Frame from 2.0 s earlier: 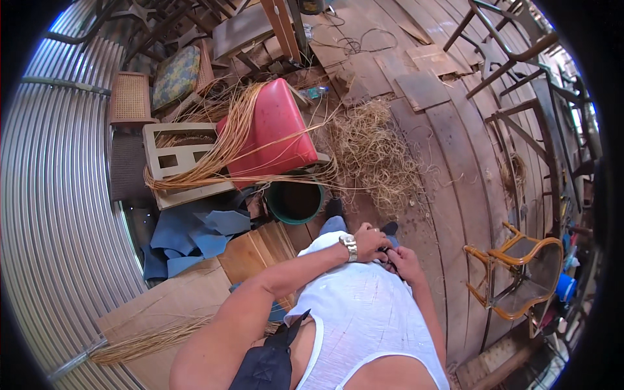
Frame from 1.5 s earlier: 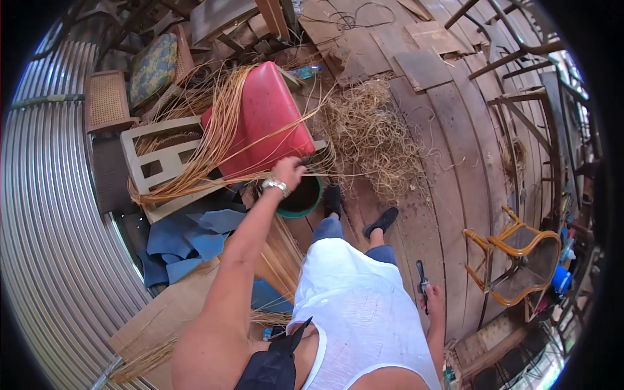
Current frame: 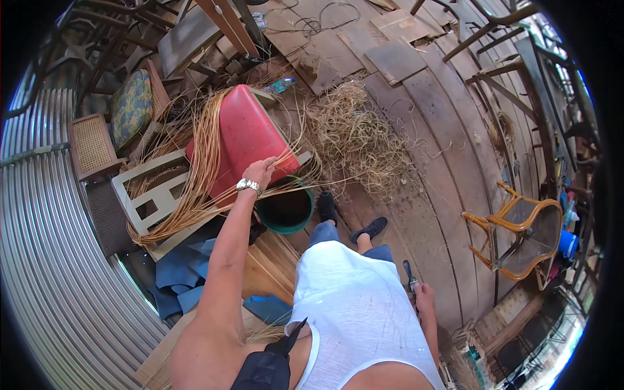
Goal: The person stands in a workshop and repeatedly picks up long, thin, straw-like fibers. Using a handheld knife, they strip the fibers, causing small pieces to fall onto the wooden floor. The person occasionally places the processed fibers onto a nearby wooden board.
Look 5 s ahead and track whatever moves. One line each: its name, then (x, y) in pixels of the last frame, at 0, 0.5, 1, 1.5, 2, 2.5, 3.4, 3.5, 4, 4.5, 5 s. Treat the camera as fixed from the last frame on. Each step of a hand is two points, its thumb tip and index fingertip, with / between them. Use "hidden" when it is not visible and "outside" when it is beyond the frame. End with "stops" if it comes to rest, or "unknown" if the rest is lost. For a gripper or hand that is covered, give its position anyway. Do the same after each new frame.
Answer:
dark-bladed knife: (409, 276) (415, 274) (421, 272) (421, 258) (415, 237) (496, 254) (466, 244) (463, 242) (444, 252) (413, 239) (470, 213)
long straw-colored fiber strand: hidden hidden (276, 176) (273, 186) (397, 248) (352, 252) (414, 255) (407, 243) (443, 260) (427, 246) (416, 261)
left hand: (275, 167)/(274, 158) (271, 171)/(274, 167) (274, 177)/(276, 174) (290, 183)/(290, 179) (392, 247)/(391, 240) (312, 250)/(305, 247) (345, 248)/(340, 249) (335, 243)/(329, 246) (441, 261)/(436, 264) (416, 254)/(407, 258) (354, 301)/(346, 299)
right hand: (416, 284)/(416, 291) (419, 280)/(418, 287) (427, 278)/(425, 285) (426, 268)/(425, 273) (426, 244)/(429, 246) (496, 265)/(497, 264) (472, 252)/(471, 255) (465, 249)/(466, 251) (450, 264)/(446, 267) (422, 248)/(419, 253) (477, 219)/(472, 225)

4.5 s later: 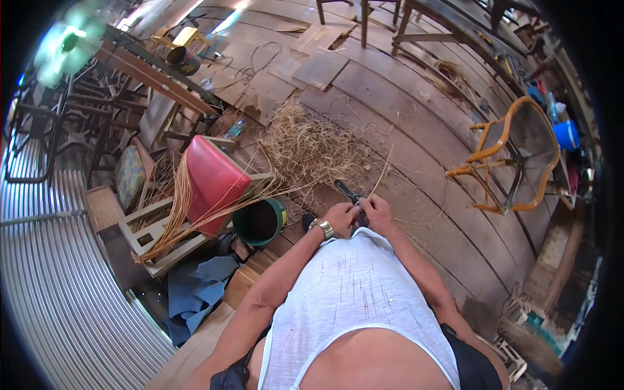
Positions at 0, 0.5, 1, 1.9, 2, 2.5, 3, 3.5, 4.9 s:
dark-bladed knife: (348, 194) (408, 147) (374, 171) (382, 173) (370, 179) (427, 165) (362, 187) (447, 174) (343, 206)
long straw-colored fiber strand: (370, 196) (354, 212) (372, 190) (368, 205) (371, 198) (359, 220) (381, 187) (348, 206) (340, 201)
left hand: (359, 208)/(356, 217) (293, 265)/(291, 268) (359, 192)/(360, 195) (333, 214)/(326, 201) (360, 199)/(359, 200) (270, 256)/(267, 256) (366, 202)/(362, 208) (255, 225)/(252, 224) (322, 207)/(323, 205)
right hand: (362, 199)/(366, 207) (417, 148)/(419, 159) (385, 173)/(389, 184) (393, 176)/(395, 187) (383, 180)/(384, 191) (438, 169)/(437, 180) (378, 186)/(378, 197) (455, 177)/(454, 185) (362, 205)/(363, 202)

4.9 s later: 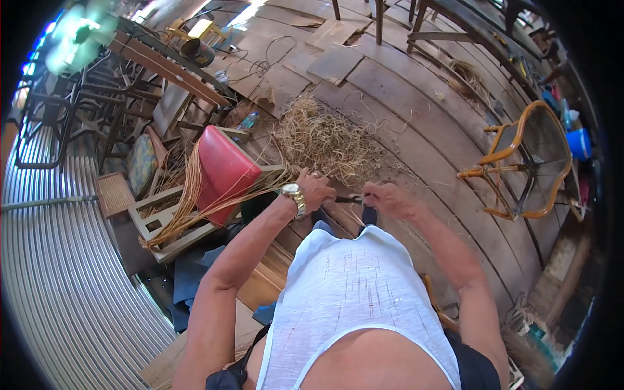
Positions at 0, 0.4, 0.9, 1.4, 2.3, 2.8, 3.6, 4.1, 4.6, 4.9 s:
dark-bladed knife: (349, 200) (341, 209) (345, 188) (405, 164) (474, 160) (352, 202) (393, 190) hidden hidden hidden
long straw-colored fiber strand: (346, 195) (352, 184) (355, 202) (335, 222) (262, 240) (332, 231) (197, 315) (154, 385) (152, 373) (153, 374)
left hand: (328, 200)/(330, 199) (348, 170)/(352, 159) (348, 205)/(346, 215) (252, 265)/(243, 260) (249, 263)/(246, 264) (307, 249)/(305, 249) (170, 381)/(169, 377) outside outside outside
right hand: (368, 201)/(369, 198) (357, 206)/(360, 203) (358, 189)/(361, 198) (417, 166)/(420, 176) (479, 167)/(477, 176) (363, 195)/(369, 198) (398, 184)/(403, 188) (371, 197)/(370, 190) (343, 227)/(347, 222) (345, 231)/(352, 229)

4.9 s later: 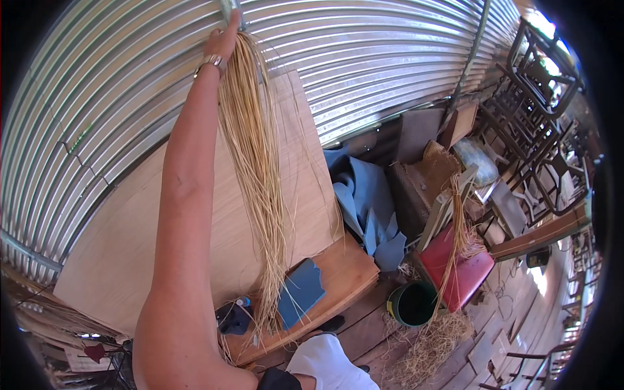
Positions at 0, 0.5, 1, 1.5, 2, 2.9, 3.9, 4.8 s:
dark-bladed knife: hidden outside outside (388, 386) outside outside outside outside
small bunch of straw-colored fibers: (451, 255) (451, 255) (451, 255) (451, 255) (451, 255) (437, 281) (434, 293) (455, 261)
left hand: (241, 21)/(216, 33) (229, 49)/(221, 36) (243, 83)/(209, 86) outside/(410, 384) (392, 383)/(393, 378) (425, 314)/(426, 307) (414, 339)/(411, 337) (458, 280)/(459, 262)

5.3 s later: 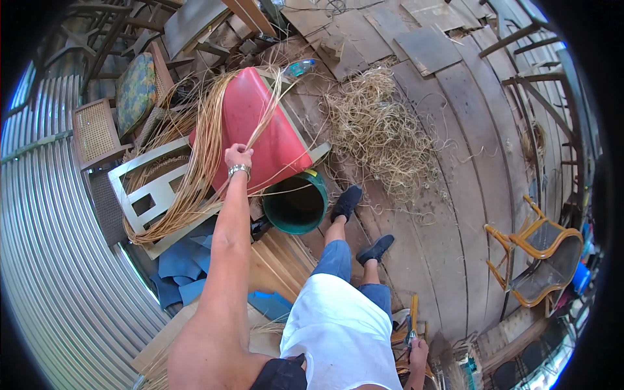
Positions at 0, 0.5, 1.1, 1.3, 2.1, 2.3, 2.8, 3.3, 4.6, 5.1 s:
dark-bladed knife: (409, 331) (408, 324) (425, 270) (464, 281) (470, 266) (495, 281) (478, 276) (440, 285) (404, 275) (468, 259)
long straw-colored fiber strand: (219, 193) (244, 199) (306, 244) (376, 274) (426, 273) (407, 276) (416, 244) (453, 292) (430, 276) (406, 298)
small bunch of straw-colored fibers: (244, 151) (228, 160) stops
left hand: (250, 151)/(244, 150) (284, 177)/(284, 179) (414, 281)/(413, 276) (368, 283)/(366, 274) (382, 267)/(378, 259) (293, 248)/(291, 243) (327, 217)/(331, 221) (429, 301)/(426, 297) (410, 284)/(401, 291) (320, 325)/(313, 325)
right hand: (415, 336)/(412, 343) (415, 330)/(413, 336) (436, 276)/(438, 280) (470, 294)/(472, 291) (476, 278)/(474, 277) (500, 288)/(497, 292) (483, 285)/(483, 286) (449, 299)/(448, 297) (416, 280)/(413, 287) (475, 263)/(469, 270)

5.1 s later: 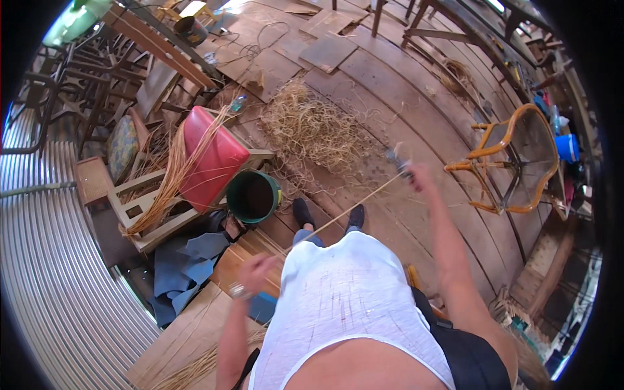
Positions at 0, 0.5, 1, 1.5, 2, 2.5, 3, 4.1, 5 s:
dark-bladed knife: (399, 163) (357, 184) (452, 162) (356, 178) (430, 176) (349, 189) (476, 191) (346, 190) (339, 189)
long straw-colored fiber strand: (346, 212) (351, 199) (355, 219) (367, 189) (356, 225) (375, 186) (326, 227) (357, 188) (358, 184)
left hand: (273, 261)/(270, 267) (329, 210)/(329, 210) (238, 268)/(235, 267) (366, 196)/(363, 205) (265, 251)/(257, 240) (359, 201)/(352, 212) (178, 226)/(181, 234) (362, 157)/(364, 150) (342, 208)/(335, 210)
right hand: (407, 162)/(409, 174) (367, 186)/(370, 197) (464, 164)/(464, 177) (369, 181)/(370, 192) (438, 180)/(437, 190) (364, 192)/(365, 202) (483, 189)/(479, 197) (356, 192)/(358, 194) (351, 186)/(352, 197)

